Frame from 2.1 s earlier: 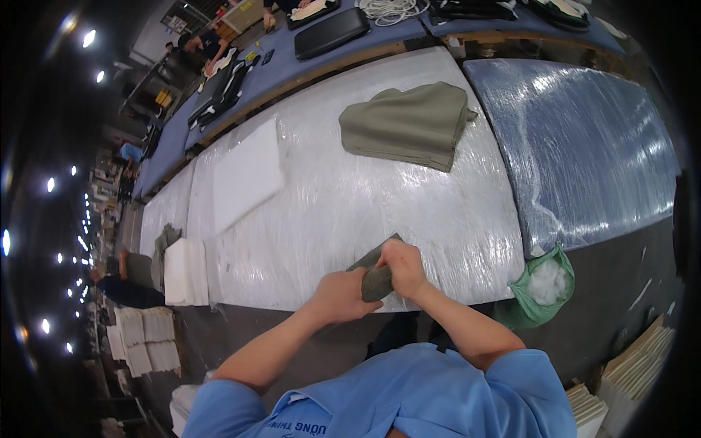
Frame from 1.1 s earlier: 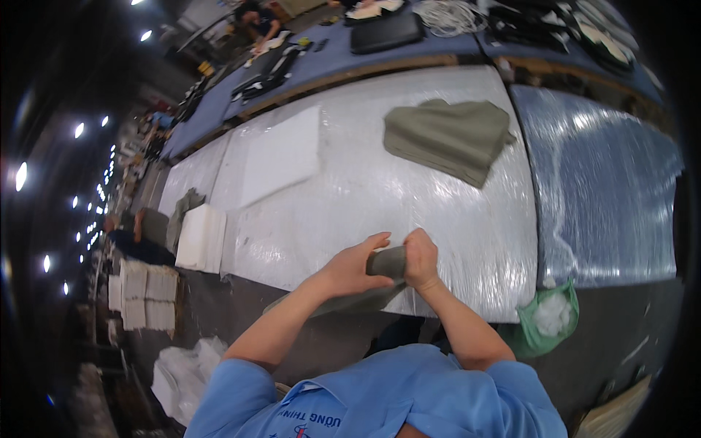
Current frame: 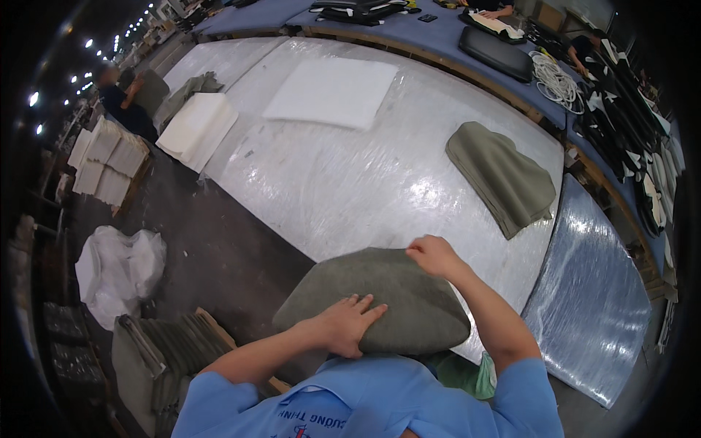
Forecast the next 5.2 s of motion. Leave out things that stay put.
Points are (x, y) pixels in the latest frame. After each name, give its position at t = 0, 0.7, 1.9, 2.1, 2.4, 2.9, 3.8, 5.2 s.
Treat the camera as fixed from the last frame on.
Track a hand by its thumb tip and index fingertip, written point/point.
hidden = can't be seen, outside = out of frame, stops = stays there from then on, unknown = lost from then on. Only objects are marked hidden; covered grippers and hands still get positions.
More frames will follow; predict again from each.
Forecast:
olive green fabric-covered cushion: (378, 298) (376, 314) (373, 306) (372, 303) (375, 301) (372, 299) (381, 286) (383, 285)
left hand: (358, 352)/(383, 305) (376, 255)/(373, 245) (377, 245)/(368, 252) (377, 243)/(369, 250) (378, 239)/(369, 246) (364, 251)/(352, 251) (359, 234)/(350, 244) (352, 226)/(346, 236)
right hand: (408, 255)/(410, 253) (390, 247)/(393, 246) (392, 244)/(396, 249) (392, 242)/(396, 247) (393, 253)/(401, 255) (407, 252)/(407, 255) (414, 247)/(416, 249) (432, 239)/(434, 246)

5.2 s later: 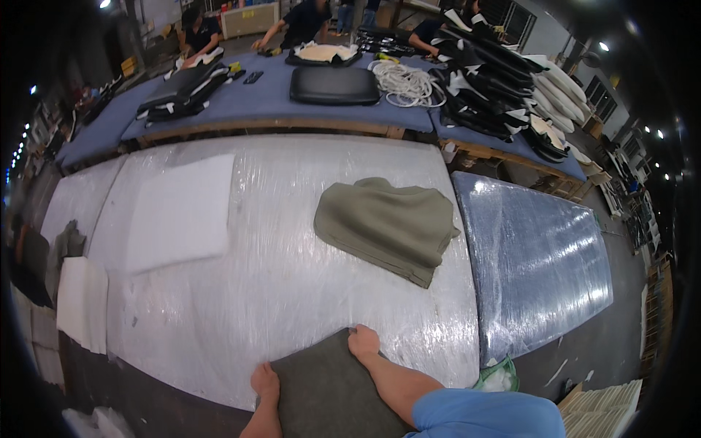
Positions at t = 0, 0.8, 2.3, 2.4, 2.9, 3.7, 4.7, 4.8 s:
olive green fabric-covered cushion: (331, 396) (329, 391) (325, 387) (326, 388) (324, 382) (325, 383) (322, 386) (323, 389)

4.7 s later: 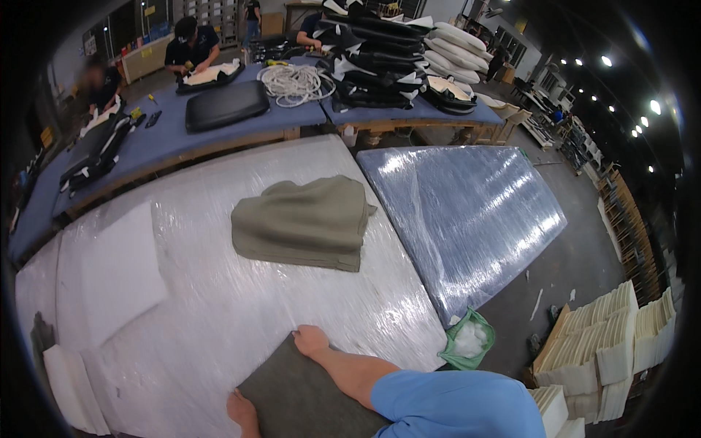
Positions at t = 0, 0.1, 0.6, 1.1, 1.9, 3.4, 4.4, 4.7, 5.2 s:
olive green fabric-covered cushion: (301, 399) (303, 401) (301, 396) (309, 403) (309, 402) (296, 404) (324, 418) (333, 408) (341, 414)
left hand: (234, 387)/(237, 397) (236, 388)/(240, 398) (242, 386)/(244, 395) (240, 378)/(241, 387) (240, 375)/(241, 385) (322, 391)/(294, 356) (326, 391)/(316, 361) (334, 393)/(313, 375) (340, 389)/(309, 364)
right hand: (293, 332)/(300, 335) (296, 335)/(302, 338) (293, 330)/(298, 334) (296, 333)/(301, 337) (296, 332)/(302, 336) (324, 313)/(314, 333) (341, 366)/(333, 352) (330, 366)/(331, 363) (336, 358)/(331, 354)

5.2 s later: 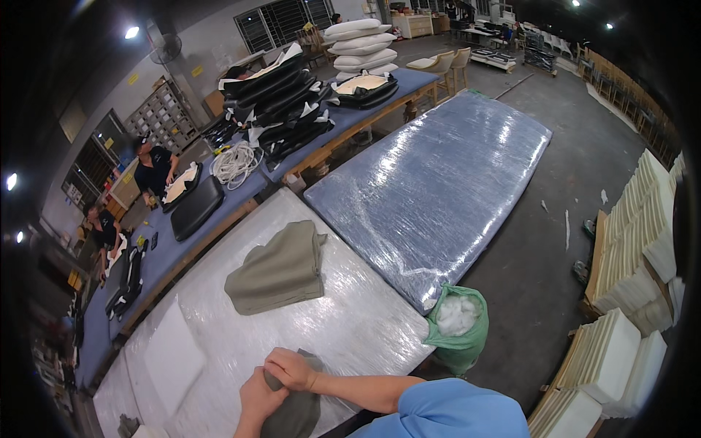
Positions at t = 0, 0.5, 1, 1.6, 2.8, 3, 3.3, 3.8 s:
olive green fabric-covered cushion: (292, 407) (292, 403) (287, 406) (265, 420) (264, 409) (271, 409) (275, 411) (267, 418)
left hand: (289, 389)/(267, 374) (292, 389)/(273, 374) (279, 401)/(255, 383) outside outside/(242, 437) outside outside outside/(242, 437)
right hand: (267, 365)/(269, 363) (274, 366)/(278, 365) (269, 360)/(277, 362) (277, 338)/(283, 345) (256, 432)/(237, 425) (268, 435)/(252, 430) outside/(266, 433) (277, 431)/(246, 426)

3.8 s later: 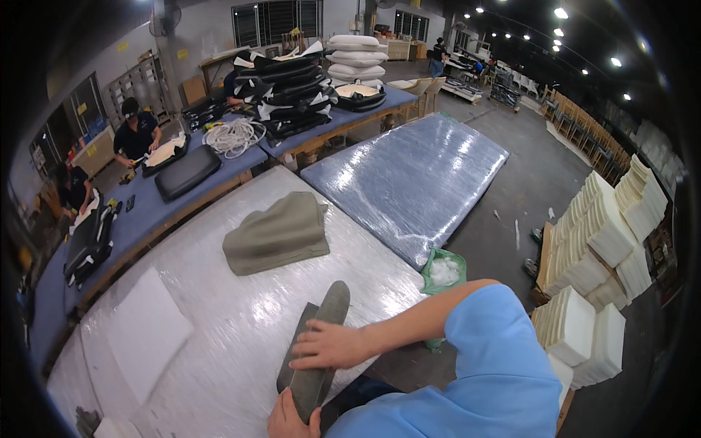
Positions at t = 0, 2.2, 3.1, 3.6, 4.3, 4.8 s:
olive green fabric-covered cushion: (315, 350) (346, 375) (353, 374) (334, 371) (350, 371) (350, 376)
left hand: (319, 411)/(284, 386) (320, 375)/(310, 370) (306, 372)/(294, 367) (342, 393)/(327, 384) (313, 381)/(302, 380) (311, 378)/(296, 378)
right hand: (324, 368)/(294, 364) (324, 368)/(315, 364) (312, 358)/(303, 353) (358, 364)/(344, 363) unknown

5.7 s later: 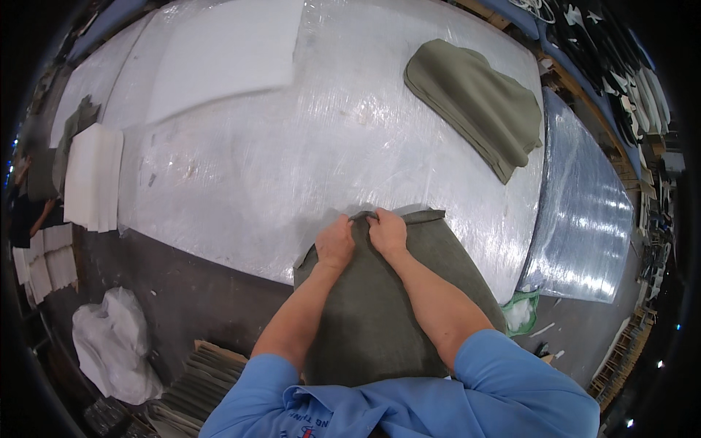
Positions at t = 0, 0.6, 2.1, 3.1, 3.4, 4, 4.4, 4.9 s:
olive green fabric-covered cushion: (381, 307) (379, 298) (380, 296) (380, 305) (381, 303) (382, 293) (380, 298) (384, 291)
left hand: (351, 222)/(346, 224) (348, 213)/(342, 217) (336, 212)/(331, 224) (349, 218)/(341, 224) (351, 213)/(343, 219) (350, 211)/(339, 218) (346, 220)/(330, 231) (315, 254)/(312, 242)
right hand: (369, 217)/(375, 220) (384, 208)/(393, 207) (391, 197)/(401, 202) (375, 213)/(380, 213) (376, 208)/(380, 206) (395, 209)/(402, 207) (401, 207)/(404, 206) (407, 213)/(409, 175)

